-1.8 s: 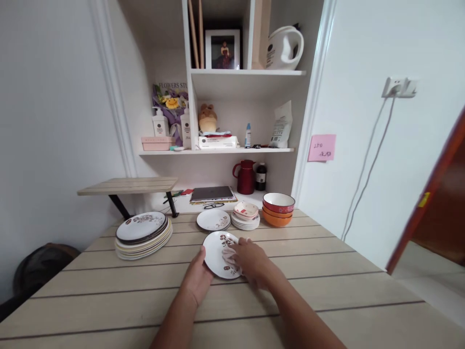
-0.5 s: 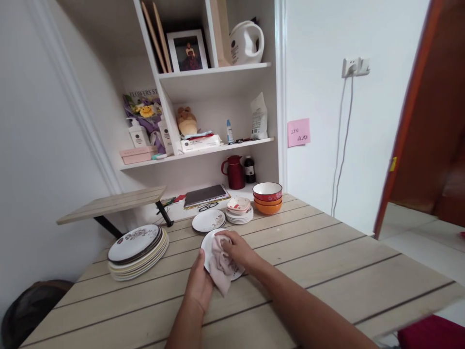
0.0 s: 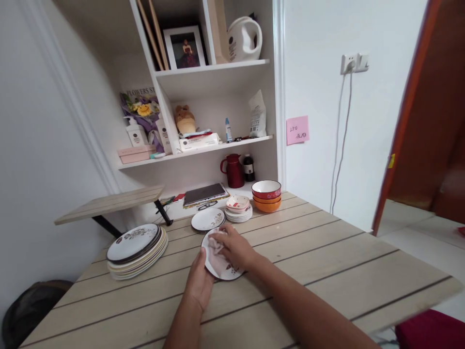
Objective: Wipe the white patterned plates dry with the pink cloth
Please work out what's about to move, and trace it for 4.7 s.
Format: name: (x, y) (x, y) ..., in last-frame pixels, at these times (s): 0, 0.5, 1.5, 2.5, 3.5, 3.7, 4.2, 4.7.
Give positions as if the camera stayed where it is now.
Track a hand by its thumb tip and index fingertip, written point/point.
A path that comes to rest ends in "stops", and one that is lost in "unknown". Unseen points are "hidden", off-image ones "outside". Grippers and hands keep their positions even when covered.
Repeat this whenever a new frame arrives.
white floral plate: (223, 254) (224, 254) (223, 254) (228, 259) (231, 263) (227, 259) (224, 257) (229, 260)
pink cloth: (219, 255) (226, 249) (229, 273) (229, 265) (228, 257) (223, 255) (232, 274) (224, 243)
left hand: (209, 247)/(215, 242) (209, 246)/(216, 243) (209, 246)/(218, 243) (211, 247)/(219, 243) (219, 250)/(220, 245) (216, 249)/(218, 245) (212, 248)/(216, 245) (212, 246)/(219, 243)
right hand: (223, 251)/(211, 238) (232, 256)/(224, 243) (232, 272)/(220, 265) (229, 262)/(224, 252) (231, 254)/(229, 244) (227, 264)/(218, 239) (236, 279)/(224, 269) (228, 246)/(225, 236)

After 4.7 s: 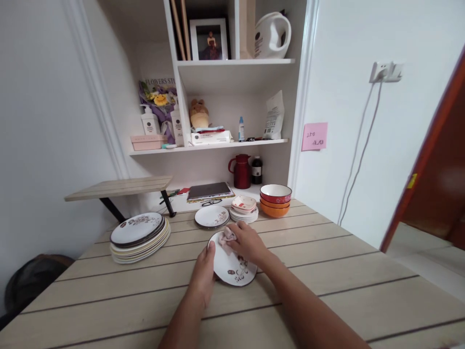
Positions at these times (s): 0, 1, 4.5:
pink cloth: (227, 240) (234, 239) (225, 255)
right hand: (231, 244)/(229, 234) (236, 244)/(237, 232) (225, 260)/(225, 250)

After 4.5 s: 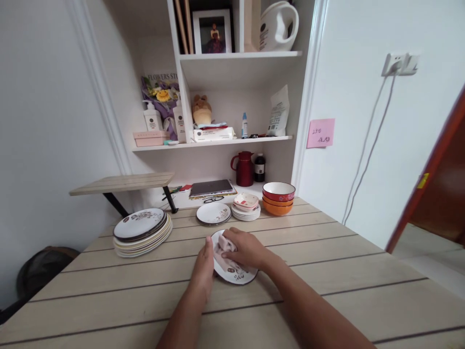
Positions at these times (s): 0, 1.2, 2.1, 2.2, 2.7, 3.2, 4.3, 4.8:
white floral plate: (233, 257) (233, 254) (238, 255) (240, 256) (232, 252) (226, 247) (229, 250) (227, 243)
pink cloth: (226, 252) (230, 240) (234, 241) (239, 243) (226, 236) (232, 236) (232, 237) (222, 268)
left hand: (213, 236)/(224, 237) (214, 238)/(224, 238) (218, 239)/(226, 238) (220, 241)/(227, 239) (226, 256)/(224, 237) (218, 256)/(216, 234) (222, 256)/(220, 235) (209, 236)/(221, 235)
right hand: (226, 257)/(226, 246) (229, 241)/(231, 234) (235, 241)/(236, 234) (238, 243)/(239, 235) (225, 245)/(226, 216) (239, 236)/(233, 232) (238, 240)/(230, 233) (231, 269)/(219, 268)

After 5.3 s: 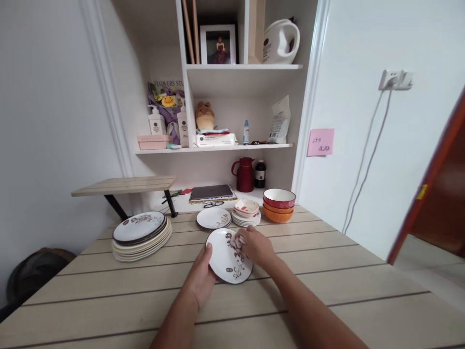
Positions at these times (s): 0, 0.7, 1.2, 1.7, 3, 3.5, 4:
pink cloth: (239, 243) (221, 259) (239, 247) (224, 247) (244, 276) (229, 237) (241, 276)
right hand: (246, 245)/(239, 240) (224, 272)/(212, 260) (241, 253)/(239, 244) (230, 258)/(217, 247) (250, 284)/(235, 272) (233, 245)/(227, 234) (247, 284)/(232, 271)

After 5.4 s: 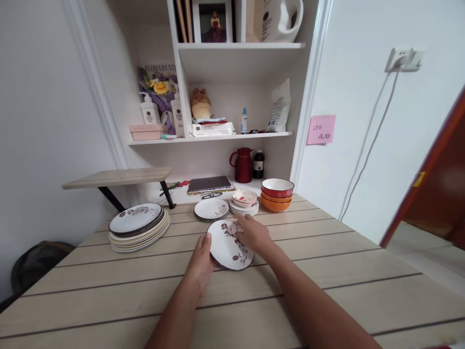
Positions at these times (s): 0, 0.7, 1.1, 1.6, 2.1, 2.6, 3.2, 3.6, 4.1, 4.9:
white floral plate: (230, 245) (235, 246) (222, 235) (218, 243) (218, 244) (214, 241) (217, 249) (227, 228) (214, 247) (219, 239)
pink cloth: (237, 230) (218, 243) (210, 234) (211, 232) (214, 231) (231, 248) (215, 232) (230, 248) (232, 248) (222, 234)
left hand: (213, 233)/(217, 232) (222, 238)/(222, 231) (210, 238)/(207, 228) (205, 236)/(196, 231) (211, 235)/(208, 222) (228, 250)/(235, 232) (212, 236)/(211, 224) (223, 248)/(224, 237) (220, 248)/(229, 231) (210, 246)/(217, 227)
right hand: (238, 234)/(234, 220) (226, 263)/(213, 235) (239, 218)/(240, 207) (225, 230)/(217, 231) (230, 225)/(216, 229) (233, 222)/(215, 229) (231, 224)/(213, 230) (245, 216)/(228, 217) (232, 221)/(215, 231) (237, 219)/(220, 223)

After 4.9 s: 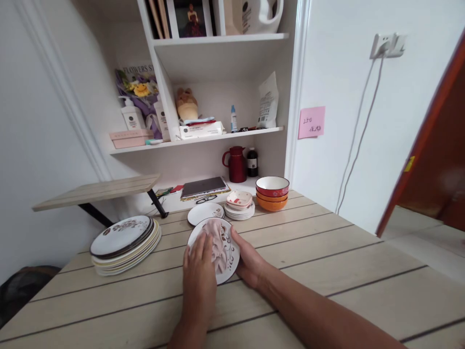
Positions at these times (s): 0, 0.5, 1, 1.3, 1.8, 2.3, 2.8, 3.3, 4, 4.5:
white floral plate: (214, 251) (214, 249) (226, 237) (214, 258) (213, 252) (222, 243) (215, 247) (213, 246) (210, 260) (227, 235)
pink cloth: (217, 244) (233, 260) (218, 253) (204, 252) (202, 256) (223, 248) (213, 245) (226, 244) (209, 240) (238, 257)
left hand: (204, 260)/(211, 237) (239, 274)/(238, 249) (212, 254)/(217, 243) (203, 253)/(199, 239) (233, 266)/(232, 240) (218, 256)/(218, 240) (218, 257)/(210, 242) (225, 264)/(235, 249) (216, 258)/(210, 235) (240, 271)/(240, 248)
right hand: (231, 227)/(214, 233) (233, 225)/(213, 239) (243, 216)/(226, 222) (225, 231)/(212, 239) (230, 228)/(214, 238) (236, 223)/(220, 230) (229, 227)/(214, 233) (233, 224)/(215, 234) (224, 232)/(210, 241) (242, 217)/(222, 227)

